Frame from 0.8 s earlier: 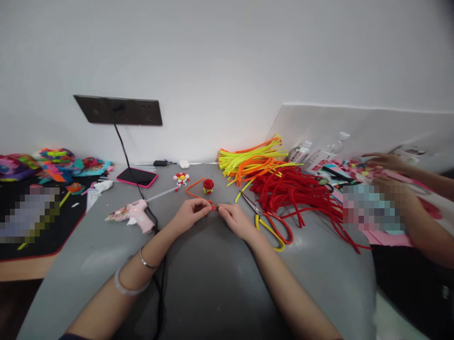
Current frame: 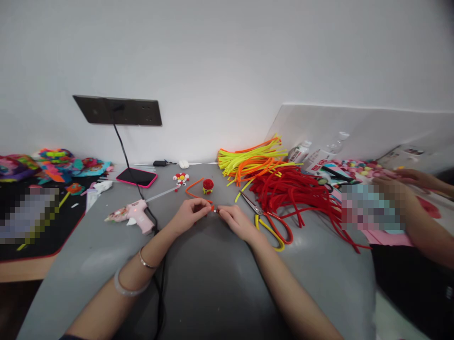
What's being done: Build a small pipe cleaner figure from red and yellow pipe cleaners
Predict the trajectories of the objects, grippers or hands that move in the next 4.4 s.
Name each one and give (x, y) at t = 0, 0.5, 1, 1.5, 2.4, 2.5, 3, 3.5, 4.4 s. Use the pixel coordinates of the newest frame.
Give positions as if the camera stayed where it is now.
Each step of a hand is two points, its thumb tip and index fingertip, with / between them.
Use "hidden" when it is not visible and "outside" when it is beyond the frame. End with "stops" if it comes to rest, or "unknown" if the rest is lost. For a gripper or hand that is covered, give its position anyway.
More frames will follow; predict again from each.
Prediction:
small red lighter: (219, 211) (236, 201) (236, 197) (229, 199) (225, 198) stops
right hand: (219, 208)/(226, 221) (239, 194)/(233, 208) (237, 194)/(231, 199) (232, 200)/(230, 199) (220, 205)/(225, 211) (223, 203)/(232, 212) (228, 202)/(233, 207) (228, 204)/(231, 209) (224, 204)/(224, 201)

